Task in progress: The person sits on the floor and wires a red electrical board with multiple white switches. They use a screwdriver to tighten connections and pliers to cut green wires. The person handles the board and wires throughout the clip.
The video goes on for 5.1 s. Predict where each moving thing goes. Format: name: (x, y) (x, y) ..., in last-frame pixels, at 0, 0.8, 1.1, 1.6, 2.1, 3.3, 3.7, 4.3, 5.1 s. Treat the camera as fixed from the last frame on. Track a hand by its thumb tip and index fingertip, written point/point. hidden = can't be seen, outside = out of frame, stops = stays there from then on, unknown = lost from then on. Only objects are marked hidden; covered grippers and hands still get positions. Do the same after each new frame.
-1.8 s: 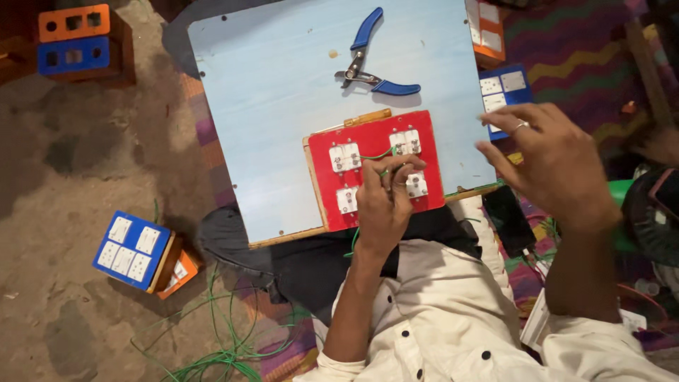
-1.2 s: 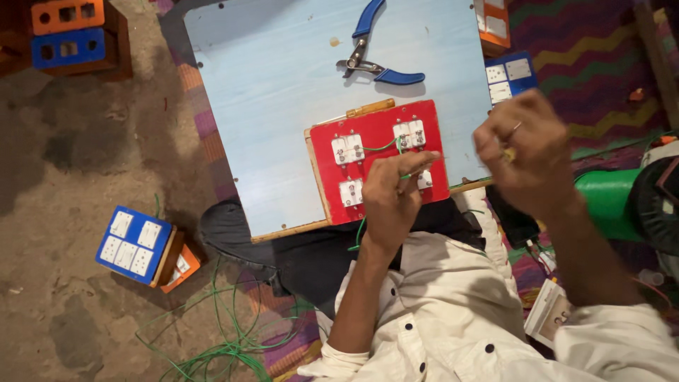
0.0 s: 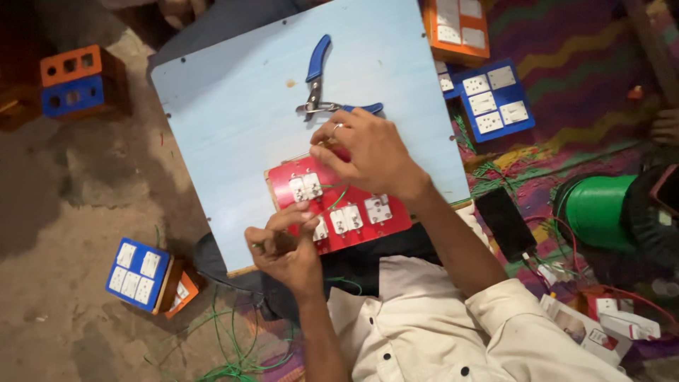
yellow-handled screwdriver: (321, 145) (352, 124) (367, 114) (258, 51) (291, 72) (529, 157) (465, 175) (366, 197) (372, 198)
short green wire piece: (263, 248) (279, 237) (298, 233) (302, 229) (303, 233) (292, 249) (302, 232) (278, 225) (287, 237)
left hand: (316, 212)/(280, 236) (310, 215)/(295, 225) (327, 213)/(308, 222) (331, 214)/(313, 219) (339, 220)/(312, 222) (334, 223)/(307, 229) (351, 214)/(318, 209) (327, 205)/(302, 219) (337, 217)/(308, 226)
right hand: (317, 152)/(322, 145) (271, 56)/(283, 21) (352, 114)/(350, 75) (256, 55)/(253, 10) (272, 85)/(273, 55) (517, 158)/(532, 164) (441, 177)/(439, 162) (345, 198)/(340, 175) (348, 203)/(354, 198)

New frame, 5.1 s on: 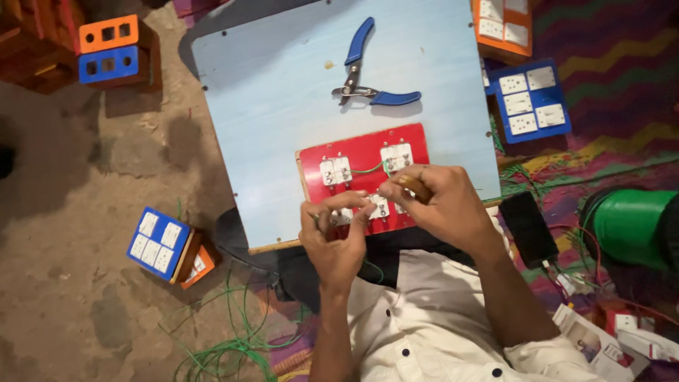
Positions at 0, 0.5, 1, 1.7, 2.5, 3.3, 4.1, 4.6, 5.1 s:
yellow-handled screwdriver: (410, 186) (431, 202) (428, 199) (418, 190) (434, 180) hidden (409, 147) hidden hidden
short green wire piece: (317, 220) (373, 208) (365, 205) (361, 217) (355, 216) hidden (354, 205) stops
left hand: (370, 203)/(340, 210) (394, 209)/(384, 196) (392, 210)/(381, 198) (378, 217)/(369, 203) (382, 216)/(363, 208) (386, 224)/(366, 207) (381, 211)/(363, 207) (387, 218)/(364, 203) (378, 215)/(370, 206)
right hand: (384, 189)/(388, 184) (409, 192)/(408, 169) (404, 196)/(406, 176) (397, 204)/(402, 178) (409, 192)/(420, 157) (388, 224)/(398, 214) (410, 198)/(426, 152) (399, 180)/(388, 169) (392, 162)/(386, 156)

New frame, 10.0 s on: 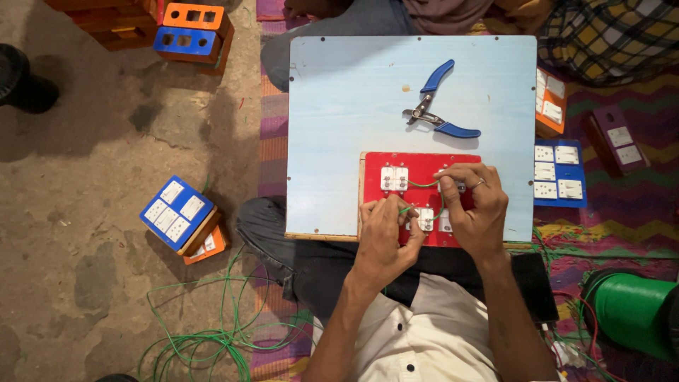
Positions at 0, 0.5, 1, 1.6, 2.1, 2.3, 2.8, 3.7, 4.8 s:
short green wire piece: (404, 210) (403, 211) (404, 211) (397, 209) (403, 208) (405, 209) (404, 209) (406, 205) (431, 193)
left hand: (418, 222)/(409, 215) (417, 222)/(410, 215) (417, 222)/(410, 214) (406, 224)/(406, 214) (411, 224)/(402, 213) (414, 222)/(404, 209) (414, 223)/(408, 212) (414, 220)/(408, 210) (413, 217)/(421, 201)

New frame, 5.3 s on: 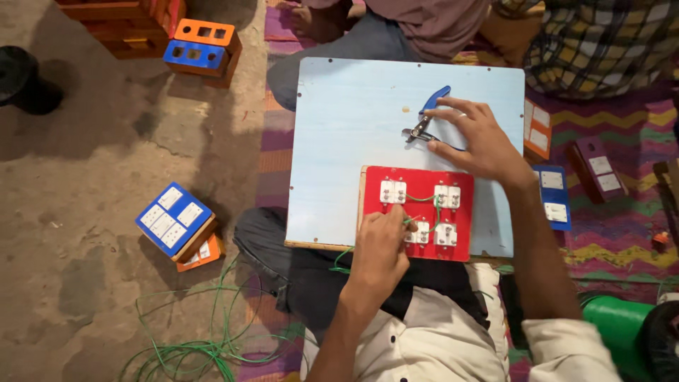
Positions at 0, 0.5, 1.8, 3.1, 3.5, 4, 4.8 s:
blue-handled wire cutter pliers: (426, 127) (381, 89) (387, 89) stops
left hand: (397, 244)/(406, 229) (401, 222)/(402, 222) (412, 223)/(406, 214) (412, 226)/(405, 216) stops
right hand: (432, 147)/(428, 116) (364, 70)/(368, 50) (430, 184)/(420, 178) (424, 186)/(418, 184) stops

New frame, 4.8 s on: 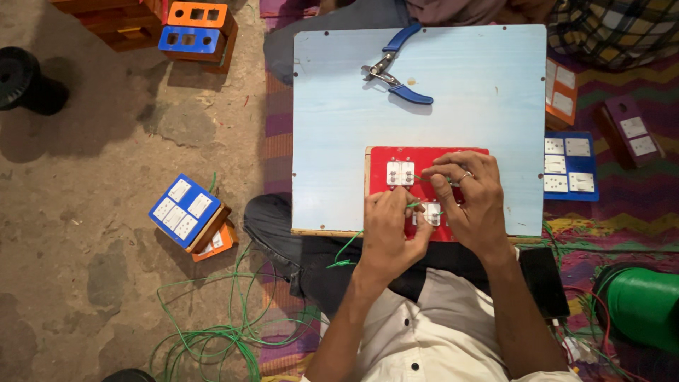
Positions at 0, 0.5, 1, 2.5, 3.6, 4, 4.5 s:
right hand: (432, 175)/(427, 171) (432, 176)/(426, 173) (431, 177)/(425, 174) (432, 172)/(430, 169) (396, 145)/(391, 134) (390, 151)/(388, 150) (391, 149)/(393, 151)

